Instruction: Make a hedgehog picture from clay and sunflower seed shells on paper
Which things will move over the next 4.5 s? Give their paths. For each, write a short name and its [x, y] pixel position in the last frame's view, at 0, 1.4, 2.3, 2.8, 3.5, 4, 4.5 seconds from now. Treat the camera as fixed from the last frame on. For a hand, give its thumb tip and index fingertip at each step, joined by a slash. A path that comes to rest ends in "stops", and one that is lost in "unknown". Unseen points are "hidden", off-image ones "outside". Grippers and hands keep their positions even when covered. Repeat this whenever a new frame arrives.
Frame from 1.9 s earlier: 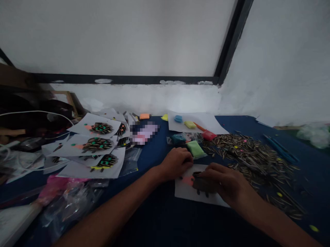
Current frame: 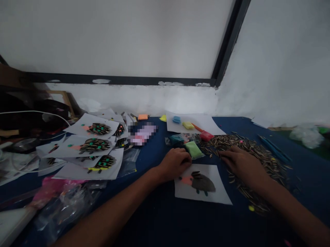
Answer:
sunflower seed shell: hidden hidden [218, 155] [200, 179] [197, 179] stops
right hand: [224, 156]/[218, 154] [220, 154]/[213, 153] [219, 156]/[217, 157] [207, 178]/[201, 182] [206, 181]/[201, 188] [203, 182]/[200, 187] [210, 169]/[207, 174]

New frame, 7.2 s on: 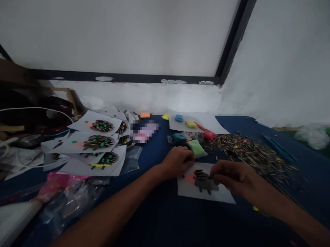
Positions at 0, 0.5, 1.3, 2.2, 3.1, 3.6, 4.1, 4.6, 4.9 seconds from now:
sunflower seed shell: [210, 177] [201, 178] [197, 181] [197, 181] hidden hidden hidden hidden hidden
sunflower seed shell: hidden hidden hidden hidden hidden hidden [218, 175] [216, 173] [217, 166]
right hand: [210, 174]/[212, 181] [205, 179]/[202, 184] [202, 181]/[199, 184] [202, 181]/[202, 186] [230, 160]/[228, 163] [231, 156]/[229, 157] [225, 160]/[221, 161] [219, 173]/[217, 178] [220, 168]/[218, 170]

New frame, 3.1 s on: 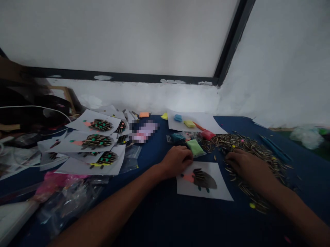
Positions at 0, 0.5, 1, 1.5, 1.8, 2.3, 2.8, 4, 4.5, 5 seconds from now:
sunflower seed shell: hidden hidden [216, 173] [214, 172] [215, 165] [219, 164] [199, 178] [197, 181] hidden hidden
right hand: [227, 159]/[226, 162] [229, 155]/[227, 156] [223, 159]/[219, 160] [217, 172]/[215, 177] [218, 167]/[216, 169] [222, 164]/[218, 167] [206, 178]/[196, 181] [203, 180]/[204, 189] [221, 163]/[218, 165] [230, 162]/[224, 164]

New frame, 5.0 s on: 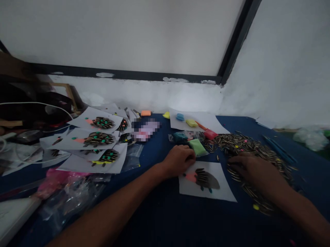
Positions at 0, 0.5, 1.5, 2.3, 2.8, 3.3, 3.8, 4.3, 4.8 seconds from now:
right hand: [233, 163]/[226, 164] [232, 162]/[229, 164] [208, 180]/[202, 188] [207, 180]/[203, 188] [207, 181]/[204, 190] [226, 161]/[222, 162] [219, 156]/[217, 158] [217, 157]/[217, 160] [216, 159]/[215, 161]

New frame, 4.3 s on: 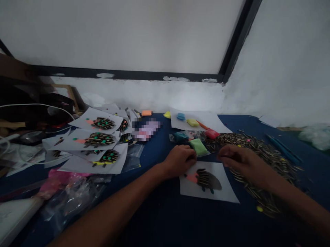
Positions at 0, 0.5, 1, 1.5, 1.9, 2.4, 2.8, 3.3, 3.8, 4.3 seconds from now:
sunflower seed shell: [218, 158] [216, 163] [213, 165] [211, 167] [212, 165] [210, 168] [207, 170] stops
left hand: [194, 160]/[194, 162] [194, 160]/[194, 162] [194, 160]/[194, 161] [194, 160]/[194, 161] [194, 160]/[195, 162] [193, 160]/[194, 162] [193, 160]/[194, 161] [192, 161]/[199, 161] [193, 168]/[205, 168] [195, 168]/[205, 169]
right hand: [218, 157]/[219, 160] [218, 159]/[217, 161] [215, 162]/[213, 166] [215, 165]/[211, 170] [213, 164]/[210, 166] [214, 166]/[210, 170] [214, 169]/[208, 172] [214, 168]/[208, 175] [212, 169]/[208, 178] [212, 170]/[207, 177]

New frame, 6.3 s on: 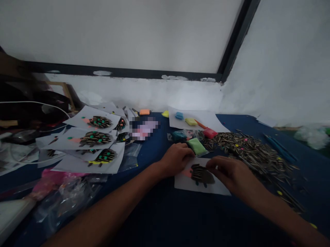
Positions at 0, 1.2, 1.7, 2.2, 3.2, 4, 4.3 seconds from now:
sunflower seed shell: hidden hidden hidden [223, 159] [206, 171] stops
right hand: [212, 167]/[206, 170] [224, 157]/[219, 158] [233, 157]/[231, 160] [223, 158]/[225, 163] [212, 170]/[207, 175] [214, 166]/[210, 168] [233, 151]/[226, 151]

